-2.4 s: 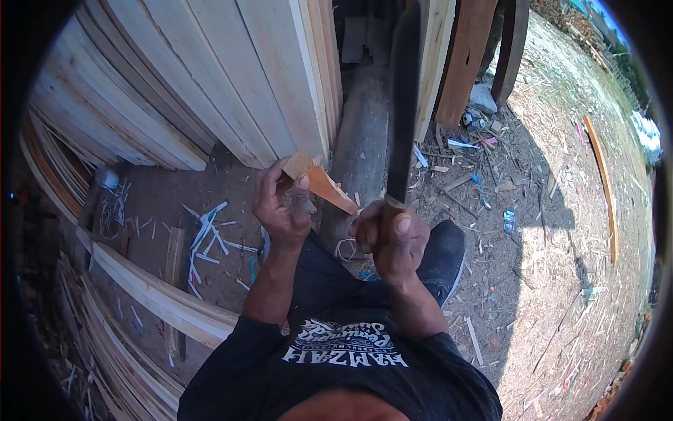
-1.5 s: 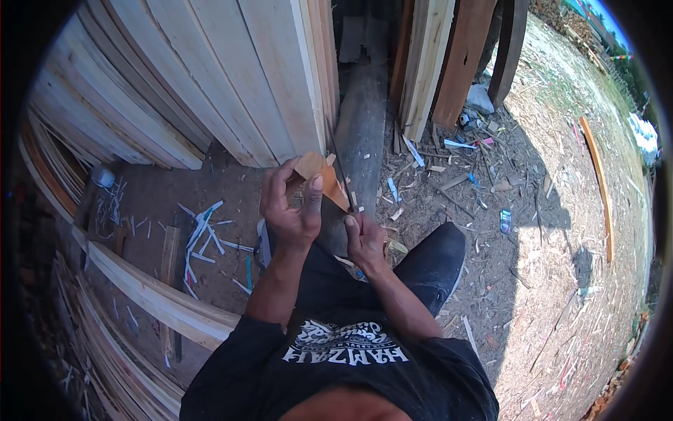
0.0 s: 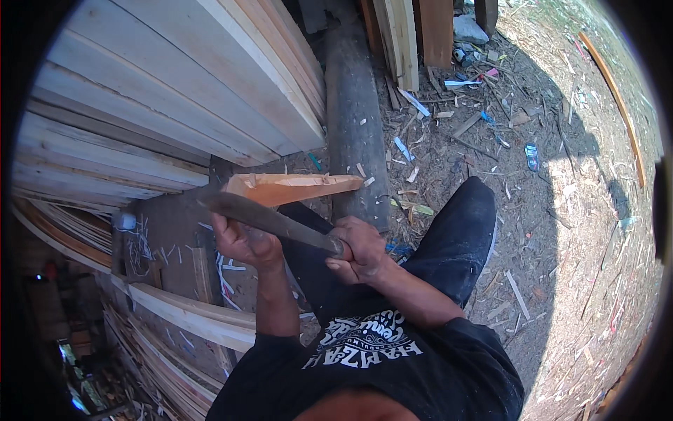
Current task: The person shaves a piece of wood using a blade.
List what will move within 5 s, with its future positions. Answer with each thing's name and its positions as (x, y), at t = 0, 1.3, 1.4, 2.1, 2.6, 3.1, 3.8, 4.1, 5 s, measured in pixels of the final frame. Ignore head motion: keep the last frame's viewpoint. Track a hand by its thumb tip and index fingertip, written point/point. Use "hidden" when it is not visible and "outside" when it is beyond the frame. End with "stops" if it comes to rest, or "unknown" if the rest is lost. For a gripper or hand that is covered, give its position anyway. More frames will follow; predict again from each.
orange-brown wooden stick: (294, 187) (293, 180) (292, 167) (292, 140) (300, 131) (305, 119) (279, 141) (285, 133) (318, 124)
machete with dark blade and wooden handle: (282, 226) (355, 178) (354, 174) (435, 110) (366, 141) (347, 155) (345, 140) (348, 161) (355, 170)
left hand: (243, 206)/(231, 186) (236, 182)/(225, 173) (242, 158)/(233, 154) (257, 121)/(245, 121) (264, 113)/(253, 108) (275, 112)/(257, 110) (233, 128)/(231, 123) (244, 120)/(239, 114) (268, 61)/(250, 57)
right hand: (327, 232)/(335, 223) (359, 196)/(356, 211) (361, 194)/(362, 206) (380, 184)/(364, 182) (363, 183)/(364, 189) (359, 184)/(363, 189) (363, 164)/(358, 188) (358, 179)/(363, 191) (354, 205)/(363, 186)

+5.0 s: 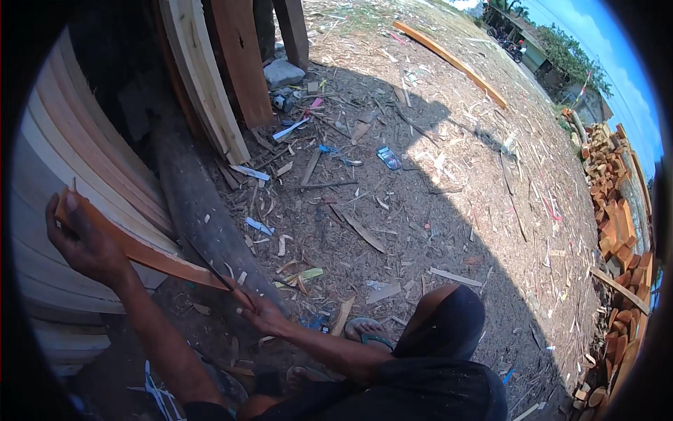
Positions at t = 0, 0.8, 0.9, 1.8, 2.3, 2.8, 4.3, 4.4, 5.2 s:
orange-brown wooden stick: (142, 250) (129, 299) (129, 297) (138, 297) (137, 299) (134, 305) (133, 312) (136, 307) (138, 305)
machete with dark blade and wooden handle: (219, 276) (187, 254) (228, 184) (267, 229) (200, 275) (178, 213) (190, 213) (290, 239) (205, 281)
left hand: (67, 196)/(58, 196) (55, 264)/(48, 256) (56, 263)/(48, 257) (62, 250)/(51, 246) (63, 253)/(51, 249) (64, 258)/(52, 255) (65, 270)/(53, 265) (62, 260)/(51, 255) (61, 259)/(49, 254)
right hand: (238, 312)/(236, 287) (226, 290)/(233, 296) (233, 307)/(225, 301) (246, 310)/(231, 302) (224, 293)/(237, 306) (230, 292)/(221, 297) (245, 296)/(240, 307) (241, 301)/(238, 302) (241, 301)/(244, 300)

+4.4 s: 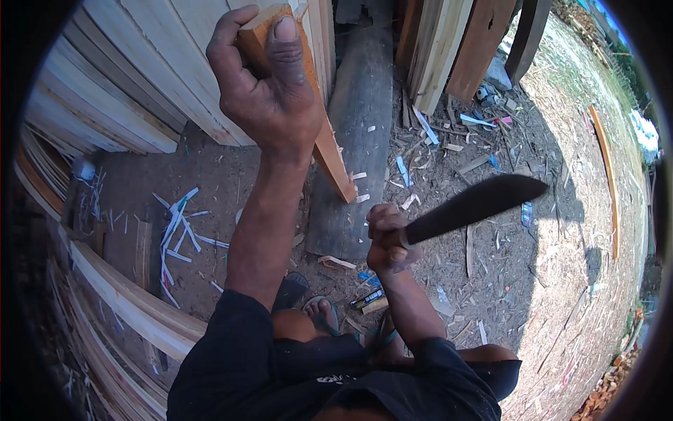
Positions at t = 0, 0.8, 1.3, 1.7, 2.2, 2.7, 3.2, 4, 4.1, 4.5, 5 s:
orange-brown wooden stick: (326, 142) (330, 143) (315, 134) (320, 135) (317, 132) (315, 129) (311, 129) (283, 126) (267, 142) (267, 239) (310, 112)
machete with dark blade and wooden handle: (463, 208) (350, 176) (345, 170) (348, 173) (466, 155) (349, 182) (359, 183) (359, 212) (359, 213) (361, 209) (368, 221)
left hand: (291, 25)/(255, 16) (287, 23)/(252, 13) (273, 33)/(240, 22) (272, 30)/(243, 22) (268, 18)/(239, 13) (265, 16)/(238, 12) (270, 23)/(242, 17) (185, 77)/(245, 62) (222, 95)/(266, 101) (307, 187)/(326, 202) (341, 134)/(335, 128)
right hand: (383, 220)/(366, 217) (371, 219)/(364, 218) (358, 206)/(354, 227) (362, 200)/(354, 220) (398, 230)/(373, 227) (361, 208)/(358, 222) (372, 209)/(363, 227) (363, 237)/(358, 250) (366, 238)/(360, 252) (367, 236)/(363, 247) (369, 248)/(363, 256)

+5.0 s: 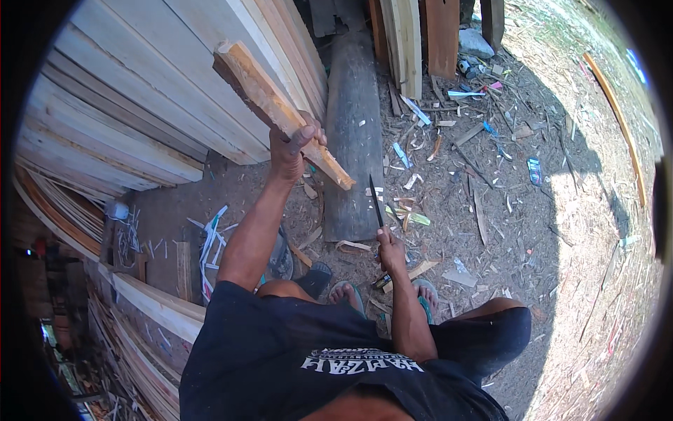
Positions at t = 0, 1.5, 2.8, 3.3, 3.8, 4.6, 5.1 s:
orange-brown wooden stick: (286, 118) (289, 137) (293, 127) (288, 126) (289, 127) (283, 134) (281, 131)
machete with dark blade and wooden handle: (376, 205) (364, 183) (374, 153) (448, 175) (440, 182) (411, 110) (361, 192)
left hand: (311, 128)/(310, 126) (244, 65)/(238, 70) (247, 43)/(246, 52) (242, 46)/(243, 56) (237, 45)/(239, 55) (227, 52)/(229, 61) (225, 58)/(225, 68)
right hand: (380, 229)/(378, 239) (365, 204)/(369, 215) (372, 199)/(367, 200) (369, 195)/(366, 201) (371, 197)/(368, 205) (381, 207)/(365, 202) (377, 215)/(377, 228)

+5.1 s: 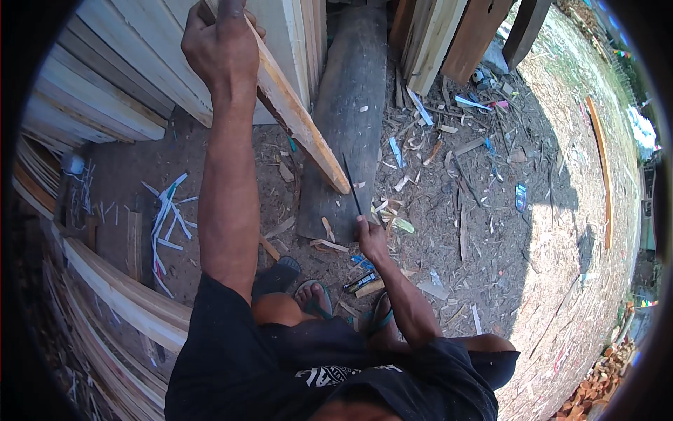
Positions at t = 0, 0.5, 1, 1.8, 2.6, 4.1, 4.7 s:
orange-brown wooden stick: (289, 107) (287, 117) (311, 123) (333, 126) (340, 91) (314, 135) (321, 156)
machete with dark blade and wooden handle: (352, 189) (344, 173) (322, 160) (344, 156) (384, 151) hidden (337, 110)
left hand: outside/(233, 2) outside/(219, 20) outside/(215, 14) outside outside/(290, 1) (269, 113)/(250, 90) (284, 145)/(259, 111)
right hand: (367, 219)/(362, 231) (348, 215)/(348, 228) (326, 207)/(332, 210) (345, 201)/(348, 214) (380, 198)/(376, 201) (592, 360)/(595, 218) (394, 261)/(375, 240)

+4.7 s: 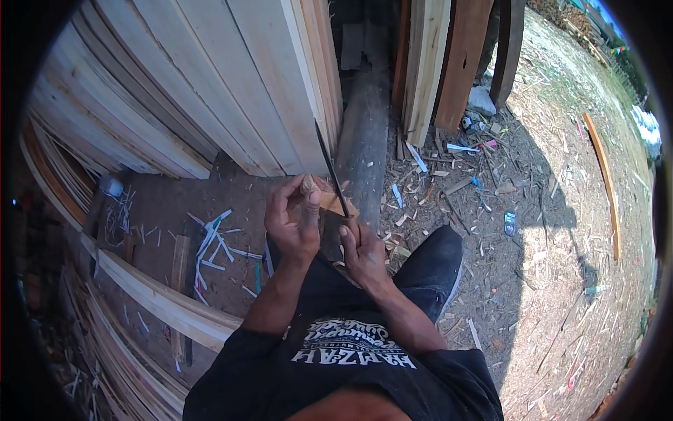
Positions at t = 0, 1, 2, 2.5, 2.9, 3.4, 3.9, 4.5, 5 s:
orange-brown wooden stick: (328, 199) (334, 188) (324, 189) (330, 192) (325, 193) (315, 250) (325, 229) (342, 199) (331, 184)
machete with dark blade and wooden handle: (334, 179) (344, 172) (493, 121) (543, 307) (524, 298) (332, 242) (347, 224) (351, 189) (345, 172)
left hand: (313, 194)/(302, 179) (320, 169)/(309, 160) (304, 167)/(294, 159) (319, 176)/(308, 166) (315, 177)/(302, 167) (277, 293)/(273, 261) (306, 246)/(295, 219) (333, 181)/(315, 165) (326, 158)/(310, 145)
right hand: (360, 242)/(355, 238) (358, 207)/(351, 224) (454, 236)/(389, 229) (462, 317)/(419, 263) (439, 307)/(398, 258) (352, 282)/(343, 285) (360, 273)/(366, 258) (359, 232)/(364, 233) (360, 207)/(354, 213)

